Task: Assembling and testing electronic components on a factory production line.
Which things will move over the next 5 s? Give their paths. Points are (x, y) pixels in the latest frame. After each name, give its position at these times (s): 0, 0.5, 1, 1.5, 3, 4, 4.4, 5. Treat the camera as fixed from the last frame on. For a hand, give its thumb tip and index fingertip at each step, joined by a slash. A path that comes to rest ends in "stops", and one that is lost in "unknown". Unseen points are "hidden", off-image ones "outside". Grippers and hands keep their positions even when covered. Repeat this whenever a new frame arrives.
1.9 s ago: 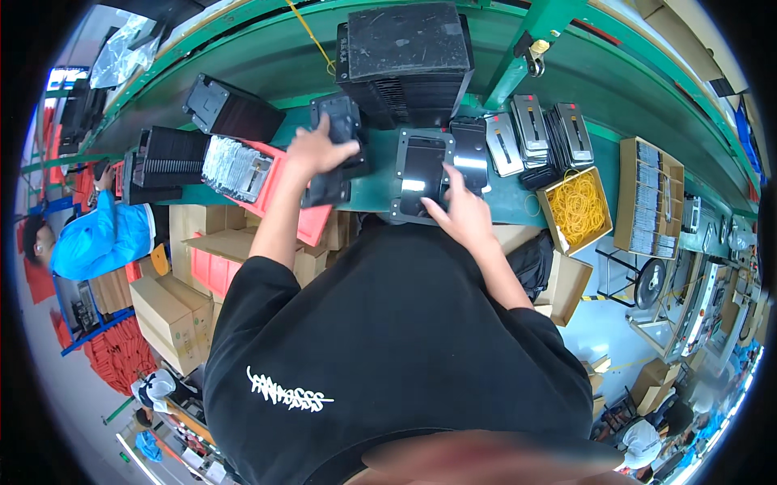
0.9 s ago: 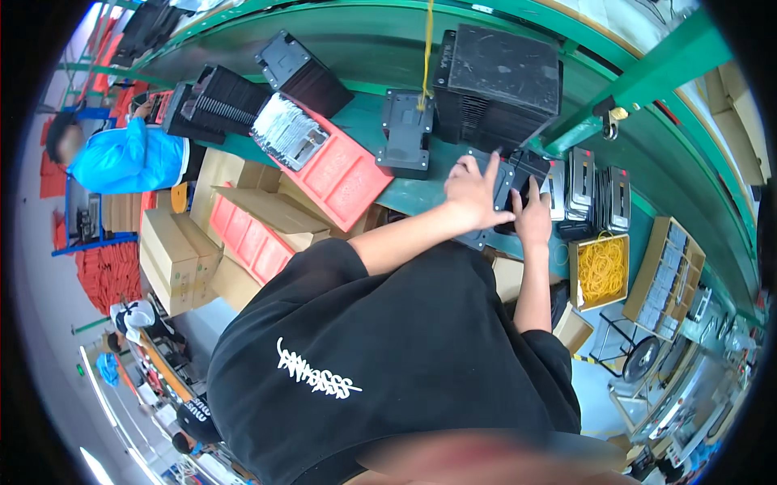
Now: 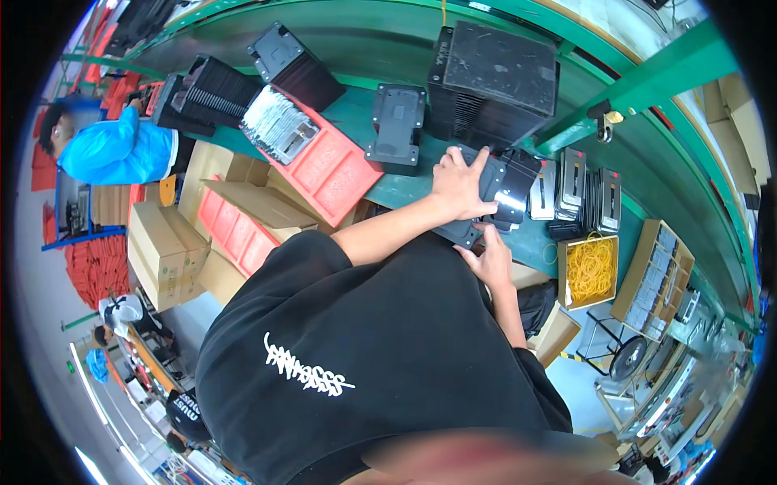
black plastic tray: (471, 196) (462, 196) (396, 124) (399, 125) hidden hidden hidden hidden
black plastic tray: hidden hidden hidden (466, 194) (400, 123) (398, 121) (398, 121) hidden
black plastic tray: hidden hidden hidden hidden hidden (469, 199) (466, 197) (394, 119)
glossy black phone screen: hidden hidden (468, 192) (525, 195) (513, 192) hidden hidden hidden
glossy black phone screen: hidden hidden hidden hidden (469, 191) (512, 193) stops
left hand: (490, 206)/(482, 147) (471, 187)/(455, 138) (428, 123)/(400, 76) (462, 186)/(446, 141) (424, 129)/(395, 79) (462, 170)/(453, 125) (488, 209)/(473, 146) (420, 121)/(390, 69)
right hand: (458, 250)/(478, 226) (461, 247)/(483, 224) (435, 199)/(475, 175) (510, 195)/(542, 184) (436, 199)/(483, 164) (503, 198)/(532, 180) (460, 248)/(474, 231) (435, 201)/(473, 169)

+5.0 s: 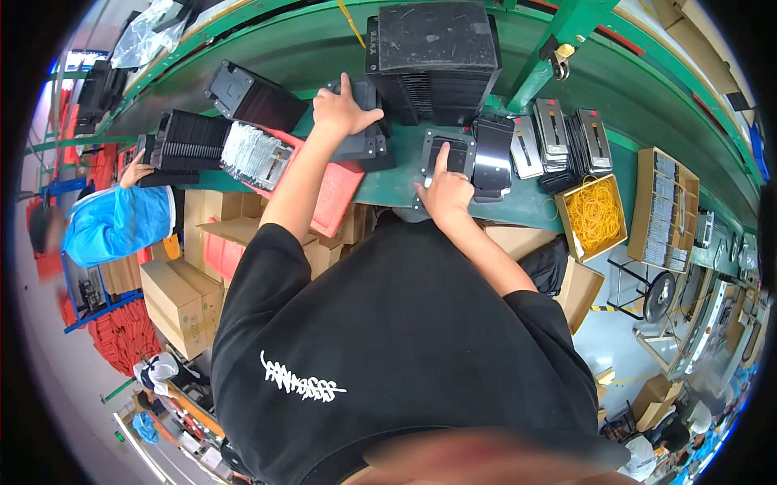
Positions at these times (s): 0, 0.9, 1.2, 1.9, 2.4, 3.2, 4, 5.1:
glossy black phone screen: (446, 170) (490, 157) (489, 158) hidden hidden hidden hidden hidden
stack of phone screens: (492, 159) (492, 159) (488, 161) (488, 155) (489, 157) (489, 158) (453, 154) (325, 216)
left hand: (381, 114)/(339, 74) (449, 168)/(424, 132) (453, 178)/(413, 139) (455, 178)/(416, 140) (456, 178)/(417, 139) (454, 178)/(416, 139) (461, 177)/(430, 128) (388, 187)/(428, 200)
right hand: (417, 187)/(445, 146) (495, 161)/(514, 152) (489, 161)/(498, 163) (489, 155)/(497, 158) (491, 153)/(497, 156) (489, 153)/(495, 149) (455, 186)/(464, 163) (407, 219)/(353, 178)

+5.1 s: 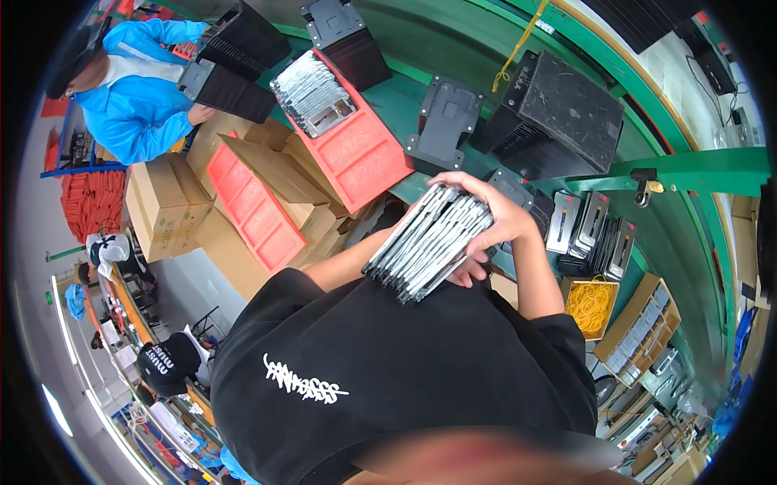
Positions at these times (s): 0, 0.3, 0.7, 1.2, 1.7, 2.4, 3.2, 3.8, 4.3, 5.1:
black plastic tray: (504, 201) (504, 201) (504, 201) (504, 201) (504, 201) (504, 201) (496, 219) (456, 198) (446, 121) (437, 118)
stack of phone screens: (430, 241) (418, 216) (382, 215) (335, 124) (340, 124) (345, 124) (355, 134) stops
glossy black phone screen: hidden hidden hidden hidden hidden hidden hidden (492, 212) (489, 211) (536, 224)
left hand: (455, 211)/(486, 244) (412, 197)/(422, 208) (385, 233)/(400, 208) (338, 137)/(320, 108) (344, 142)/(327, 103) (352, 145)/(331, 99) (512, 233)/(495, 172) (487, 211)/(457, 144) (473, 132)/(438, 73) (505, 230)/(504, 169)
right hand: (470, 259)/(432, 188) (446, 215)/(439, 181) (409, 194)/(408, 186) (489, 194)/(465, 191) (530, 208)/(510, 199) (537, 220)/(524, 212) (485, 245)/(500, 231) (489, 228)/(519, 218) (462, 209)/(506, 191) (496, 247)/(520, 230)

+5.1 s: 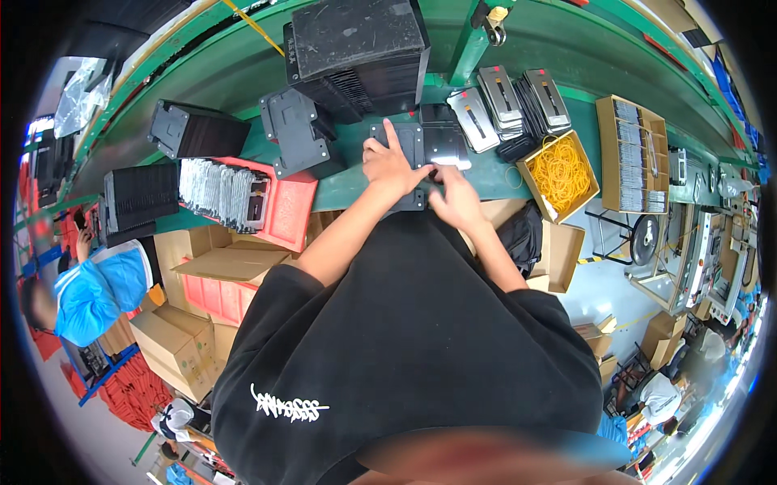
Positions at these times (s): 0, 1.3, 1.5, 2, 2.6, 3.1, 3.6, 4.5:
black plastic tray: (399, 167) (292, 131) (287, 130) (287, 130) (287, 130) hidden hidden hidden
black plastic tray: hidden (398, 168) (398, 168) (401, 167) (313, 161) (302, 127) stops
black plastic tray: hidden hidden hidden hidden hidden hidden (399, 167) (325, 192)
glossy black phone screen: hidden (403, 155) (451, 140) (446, 148) (446, 148) (446, 148) hidden hidden
glossy black phone screen: hidden hidden hidden hidden (400, 165) (397, 159) (443, 143) (444, 147)
left hand: (426, 168)/(383, 121) (328, 124)/(288, 98) (373, 160)/(348, 131) (430, 165)/(383, 122) (346, 146)/(285, 110) (329, 112)/(274, 82) (425, 171)/(391, 125) (357, 177)/(316, 125)
right hand: (429, 189)/(439, 158) (391, 166)/(416, 126) (435, 149)/(461, 121) (423, 209)/(425, 188) (391, 187)/(412, 150) (380, 171)/(407, 130) (436, 153)/(456, 127) (405, 193)/(422, 159)

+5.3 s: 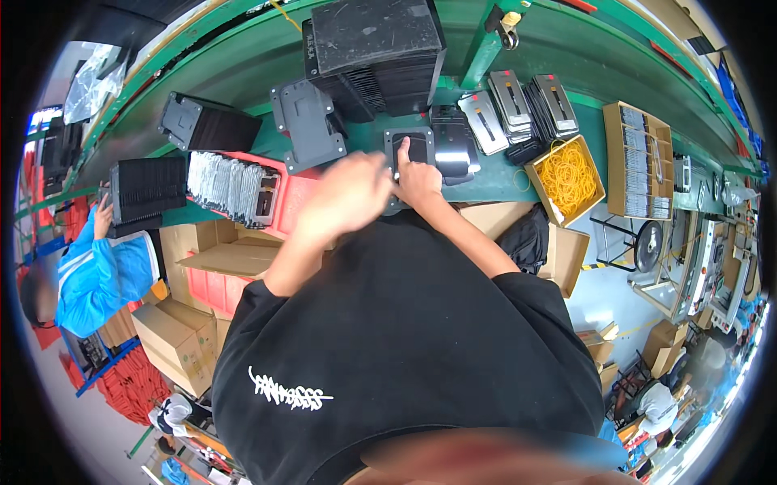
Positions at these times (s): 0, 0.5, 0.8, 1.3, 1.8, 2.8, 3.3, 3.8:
black plastic tray: hidden (409, 170) (409, 170) (404, 172) (402, 184) (305, 124) stops
glossy black phone screen: (410, 162) (395, 166) (453, 142) (451, 145) (451, 145) (451, 145) hidden hidden
glossy black phone screen: hidden hidden hidden hidden hidden (407, 165) (451, 146) (454, 147)
left hand: (385, 169)/(373, 146) (387, 176)/(371, 162) (428, 167)/(389, 129) (432, 169)/(390, 126) (413, 173)/(370, 132) (332, 110)/(271, 80) (422, 174)/(383, 134) (431, 169)/(382, 130)
right hand: (395, 182)/(409, 139) (396, 180)/(409, 136) (444, 149)/(461, 119) (423, 210)/(430, 189) (419, 205)/(427, 176) (404, 176)/(421, 135) (442, 170)/(456, 146) (419, 212)/(426, 188)

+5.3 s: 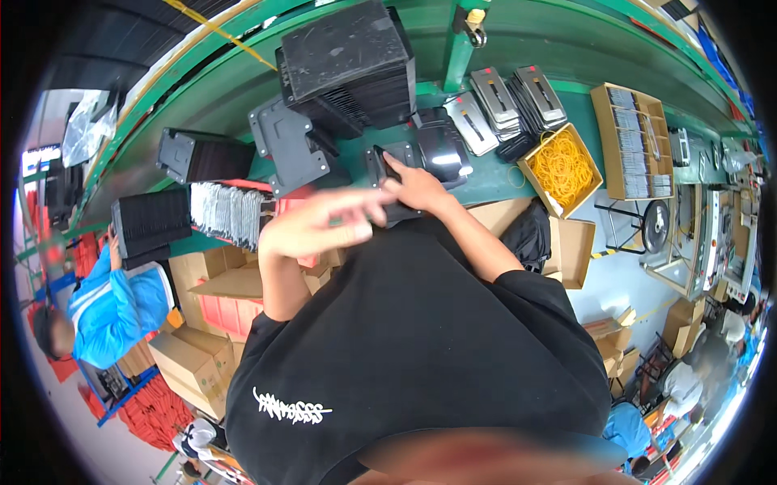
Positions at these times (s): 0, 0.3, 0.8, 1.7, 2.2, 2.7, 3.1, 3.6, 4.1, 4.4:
black plastic tray: (396, 183) (396, 183) (396, 183) (396, 182) (393, 186) (272, 147) (288, 145) stops
glossy black phone screen: (390, 176) (436, 147) (442, 152) (440, 147) (440, 147) (440, 147) (440, 147) (440, 147) hidden hidden
glossy black phone screen: hidden hidden hidden hidden hidden (397, 177) (397, 177) (397, 177) (440, 144) (435, 149)
left hand: (367, 226)/(377, 196) (396, 187)/(385, 165) (446, 145)/(418, 141) (408, 176)/(368, 148) (406, 175)/(364, 148) (290, 127)/(236, 107) (318, 138)/(258, 104) (355, 176)/(349, 155) (387, 203)/(369, 192) (405, 178)/(367, 154)
right hand: (387, 190)/(396, 146) (427, 157)/(444, 125) (466, 164)/(469, 163) (428, 218)/(429, 200) (420, 222)/(422, 198) (382, 204)/(393, 158) (378, 203)/(392, 160) (382, 200)/(392, 160) (426, 165)/(444, 130) (428, 176)/(446, 147)

